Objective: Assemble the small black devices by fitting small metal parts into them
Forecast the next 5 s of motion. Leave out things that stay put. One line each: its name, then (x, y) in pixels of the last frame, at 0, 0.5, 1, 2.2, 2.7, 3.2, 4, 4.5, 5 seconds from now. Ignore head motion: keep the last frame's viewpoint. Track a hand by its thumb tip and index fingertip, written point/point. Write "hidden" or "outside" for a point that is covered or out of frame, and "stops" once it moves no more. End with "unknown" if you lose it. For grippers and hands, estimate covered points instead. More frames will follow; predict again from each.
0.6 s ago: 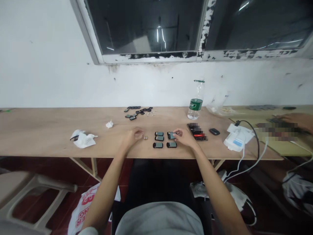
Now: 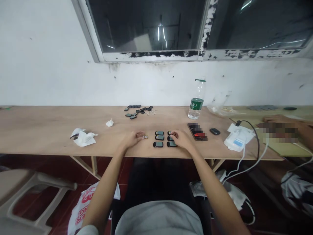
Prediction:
small black device with grey-green face: (171, 133) hidden hidden hidden hidden hidden (174, 133) (177, 131) (166, 137)
small metal cylinder: hidden hidden hidden (158, 136) hidden hidden (143, 137) stops
left hand: (144, 138)/(145, 134) (144, 137)/(144, 135) (145, 135)/(145, 134) (156, 141)/(160, 138) (157, 141)/(160, 138) (145, 134)/(147, 131) (142, 137)/(143, 134) (142, 132)/(143, 134) (160, 140)/(162, 138)
right hand: (171, 135)/(169, 136) (164, 139)/(163, 140) (165, 139)/(161, 135) (162, 135)/(160, 133) (162, 135)/(160, 134) (164, 136)/(164, 135) (176, 134)/(173, 134) (178, 133)/(176, 131) (167, 137)/(165, 134)

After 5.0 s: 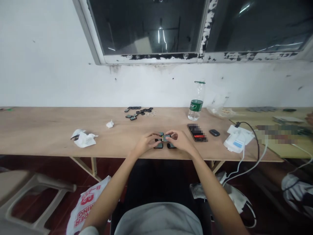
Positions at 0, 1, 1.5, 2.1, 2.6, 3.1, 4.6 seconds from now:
small black device with grey-green face: (166, 138) (165, 138) (172, 132) (171, 134) stops
small metal cylinder: (163, 138) (162, 138) (151, 138) (141, 138) stops
left hand: (160, 142)/(162, 139) (160, 144)/(163, 140) (151, 134)/(153, 131) (140, 139)/(140, 135) (141, 139)/(141, 136) (140, 140)/(140, 136) (141, 140)/(142, 136)
right hand: (167, 138)/(165, 136) (165, 137)/(164, 136) (172, 132)/(173, 130) (175, 135)/(173, 131) (174, 139)/(172, 139) (172, 142)/(170, 143) (160, 136)/(160, 136)

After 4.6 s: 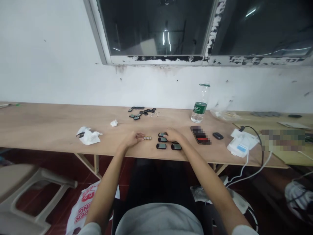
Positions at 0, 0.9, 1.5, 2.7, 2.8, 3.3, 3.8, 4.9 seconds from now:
small black device with grey-green face: (162, 134) (173, 135) (171, 136) (167, 137) (167, 138) (167, 135) (164, 133) (163, 134)
small metal cylinder: hidden hidden hidden (163, 136) (157, 135) (142, 131) (143, 137) (142, 138)
left hand: (145, 140)/(145, 136) (144, 138)/(144, 139) (146, 135)/(145, 136) (161, 142)/(164, 140) (162, 142)/(164, 138) (144, 131)/(145, 131) (143, 138)/(144, 138) (140, 134)/(139, 135)
right hand: (163, 136)/(163, 137) (175, 135)/(176, 133) (172, 136)/(173, 134) (167, 137)/(169, 135) (167, 136)/(169, 135) (169, 135)/(169, 133) (164, 132)/(163, 130) (182, 133)/(181, 133)

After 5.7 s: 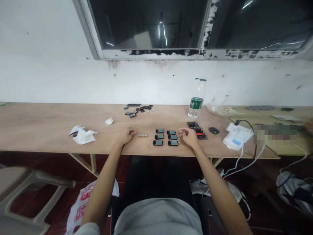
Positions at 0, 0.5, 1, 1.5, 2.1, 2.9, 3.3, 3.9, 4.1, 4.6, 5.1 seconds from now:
small black device with grey-green face: (173, 143) (173, 143) (173, 143) (172, 143) (172, 141) (174, 134) (165, 134) (164, 133) (164, 133) (162, 137) (171, 140)
small metal cylinder: (139, 135) (139, 135) (139, 135) (139, 135) (139, 135) (139, 135) hidden hidden hidden (158, 136) hidden
left hand: (137, 131)/(138, 133) (137, 132)/(138, 133) (137, 132)/(138, 133) (138, 132)/(138, 133) (137, 131)/(138, 132) (140, 135)/(140, 134) (154, 135)/(156, 132) (159, 136)/(161, 132) (161, 137)/(161, 131) (161, 140)/(159, 134) (158, 138)/(157, 136)
right hand: (183, 133)/(179, 131) (178, 137)/(176, 139) (175, 143)/(174, 144) (176, 147)/(173, 142) (174, 139)/(172, 137) (176, 133)/(173, 131) (167, 134)/(167, 132) (165, 134)/(165, 131) (165, 134)/(165, 131) (163, 137)/(162, 133) (173, 138)/(172, 138)

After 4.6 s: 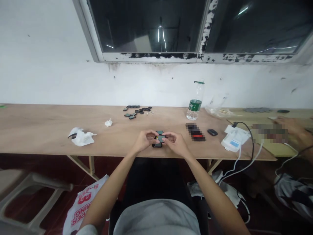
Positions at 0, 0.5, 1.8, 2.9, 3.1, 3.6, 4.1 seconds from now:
small black device with grey-green face: (161, 139) (171, 142) hidden hidden hidden hidden (172, 146)
small black device with grey-green face: (157, 145) (157, 145) (157, 145) (161, 137) (161, 137) (159, 140) (158, 144)
small metal cylinder: (140, 137) (140, 137) (140, 137) (153, 137) (156, 137) (156, 139) hidden
left hand: (160, 142)/(158, 136) (157, 140)/(156, 138) (140, 139)/(140, 138) (157, 139)/(159, 135) (157, 138)/(158, 136) (159, 143)/(161, 137) (160, 147)/(161, 141)
right hand: (162, 139)/(161, 135) (172, 140)/(171, 139) (159, 146)/(161, 145) (162, 136)/(163, 135) (162, 137)/(162, 135) (160, 140)/(159, 137) (175, 138)/(173, 139)

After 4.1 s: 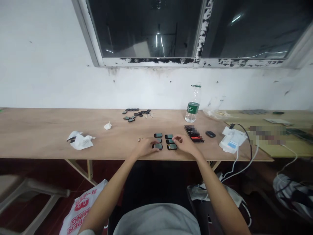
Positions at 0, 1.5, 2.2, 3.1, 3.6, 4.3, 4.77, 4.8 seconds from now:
small black device with grey-green face: (170, 141) (170, 141) (160, 137) (160, 140) (170, 138) (169, 142) stops
small metal cylinder: (141, 140) (141, 140) hidden (156, 140) hidden hidden hidden hidden
left hand: (159, 149)/(160, 143) (139, 141)/(139, 139) (156, 139)/(159, 134) (159, 144)/(158, 138) (145, 135)/(144, 133) (144, 142)/(144, 138) stops
right hand: (174, 140)/(172, 141) (171, 141)/(173, 140) (162, 136)/(162, 135) (161, 140)/(160, 138) (170, 137)/(171, 137) (171, 140)/(172, 142) (176, 137)/(170, 136) (176, 137)/(171, 136)

